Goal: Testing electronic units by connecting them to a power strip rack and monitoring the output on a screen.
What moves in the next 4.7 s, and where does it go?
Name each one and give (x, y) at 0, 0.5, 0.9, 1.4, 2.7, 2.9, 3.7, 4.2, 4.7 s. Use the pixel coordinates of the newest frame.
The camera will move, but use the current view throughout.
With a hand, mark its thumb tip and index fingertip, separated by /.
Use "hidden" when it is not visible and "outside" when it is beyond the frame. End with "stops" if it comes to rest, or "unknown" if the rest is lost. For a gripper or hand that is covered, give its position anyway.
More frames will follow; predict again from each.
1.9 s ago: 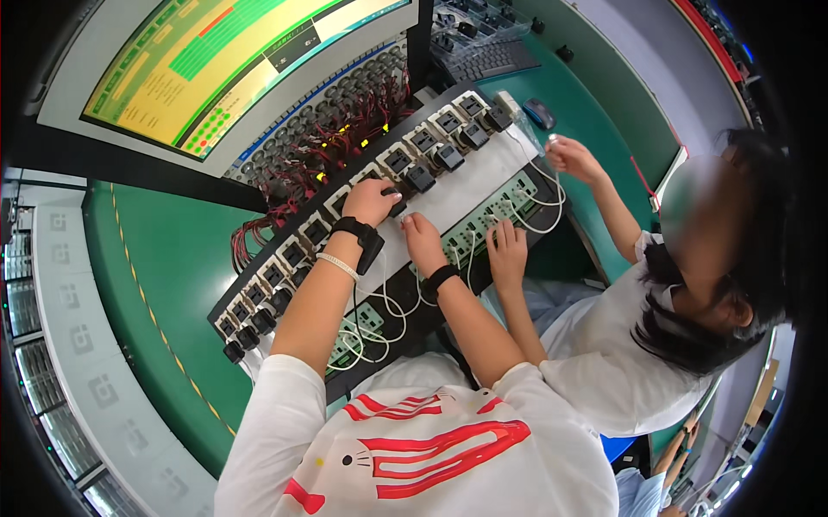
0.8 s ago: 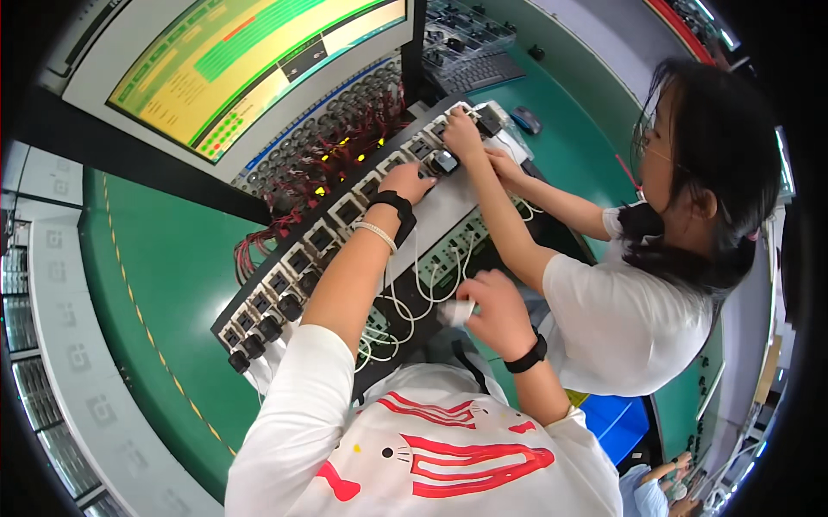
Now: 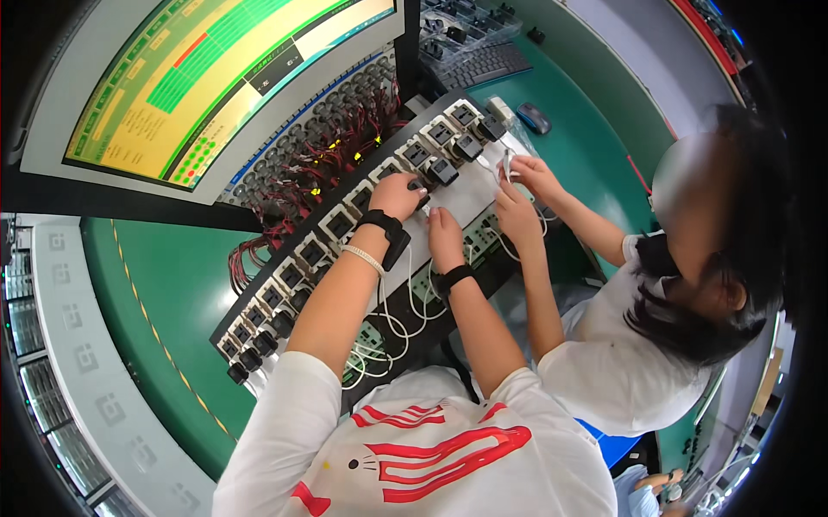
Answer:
black power adapter: hidden (324, 280) (324, 280) (349, 360) (338, 289) stops
black power adapter: (301, 300) (301, 300) (301, 300) (301, 300) (311, 305) (314, 309) (326, 326) (302, 322) (302, 322)
white USB cable: (430, 271) (417, 267) (411, 274) stops
white USB cable: hidden hidden (381, 355) (378, 371) (420, 342) stops
white USB cable: hidden hidden (287, 387) (287, 387) (287, 387) (328, 410) (370, 403) (368, 393) hidden
white USB cable: hidden hidden (295, 347) (295, 347) (295, 347) (295, 347) (295, 347) (295, 347) (334, 415)
left hand: (423, 193)/(413, 178) (426, 192)/(416, 176) (370, 358)/(369, 342) (350, 373)/(341, 350) (307, 307)/(318, 297) (330, 340)/(333, 332) (324, 331)/(331, 314) (284, 326)/(295, 310) (317, 419)/(308, 407)
right hand: (433, 208)/(430, 220) (432, 197)/(432, 203) (349, 275)/(352, 257) (351, 359)/(353, 344) (378, 353)/(381, 322) (345, 346)/(348, 329) (388, 361)/(392, 362) (354, 362)/(349, 334) (324, 410)/(325, 406)

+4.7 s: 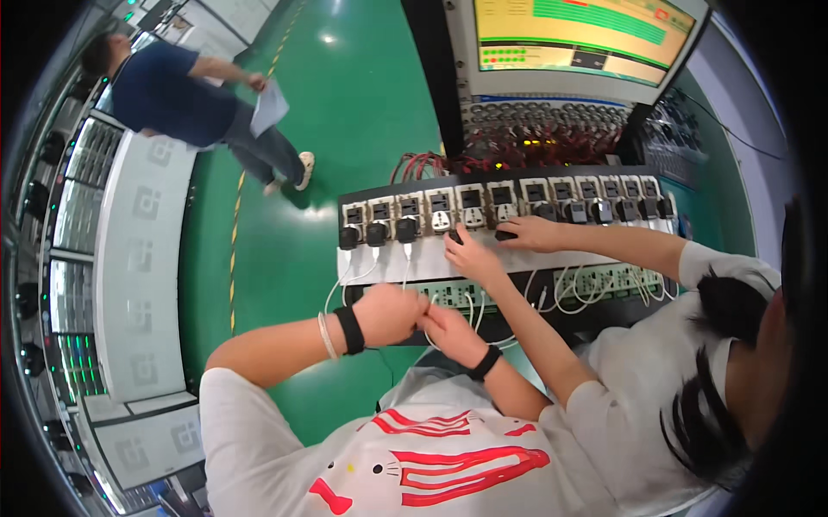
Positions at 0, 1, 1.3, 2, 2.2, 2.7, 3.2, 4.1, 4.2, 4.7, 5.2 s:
black power adapter: (406, 229) (409, 235) (408, 252) (423, 256) (427, 258) (437, 261) (449, 276) stops
black power adapter: (348, 238) (348, 238) (348, 238) (348, 238) (348, 238) (348, 238) (350, 241) (330, 322) (326, 337) (274, 254) (418, 255)
white USB cable: (406, 269) (406, 269) (389, 303) (391, 306) (399, 307) (428, 329) hidden hidden hidden hidden hidden
white USB cable: (336, 284) (336, 284) (336, 284) (336, 284) (336, 284) (336, 284) (336, 284) (362, 302) (352, 310) (379, 325) (377, 343)
white USB cable: (366, 271) (366, 271) (366, 271) (366, 271) (366, 271) (366, 271) (366, 271) (366, 271) (366, 271) (366, 271) (364, 292)
left hand: (407, 323)/(409, 307) (399, 241)/(423, 234) (400, 251)/(409, 246) (363, 343)/(379, 321) (368, 350)/(391, 325) (430, 267)/(441, 252) (346, 245)/(375, 233) (336, 327)/(328, 308) (333, 344)/(324, 325) (291, 267)/(283, 256) (414, 264)/(426, 247)
right hand: (422, 319)/(419, 318) (431, 282)/(448, 262) (410, 256)/(413, 261) (377, 343)/(377, 342) (385, 354)/(384, 352) (445, 317)/(443, 323) (416, 324)/(424, 318) (341, 317)/(346, 323) (337, 335)/(340, 340) (402, 327)/(402, 339) (413, 316)/(410, 316)

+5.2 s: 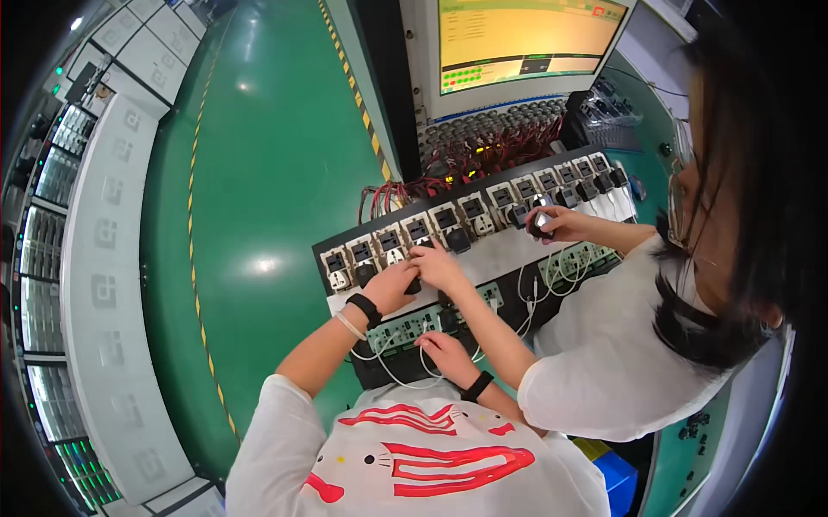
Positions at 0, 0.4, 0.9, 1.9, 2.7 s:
black power adapter: (366, 274) (368, 274) (352, 347) (321, 301) (339, 271)
white USB cable: (399, 379) (382, 374) hidden hidden hidden
white USB cable: (370, 335) (374, 352) (379, 374) (389, 362) (408, 360)
left hand: (408, 294)/(416, 275) (366, 286)/(379, 278) (348, 355)/(350, 336) (328, 310)/(325, 296) (344, 302)/(341, 268)
right hand: (425, 343)/(420, 344) (400, 325)/(404, 305) (356, 343)/(357, 349) (397, 332)/(395, 342) (416, 311)/(411, 312)

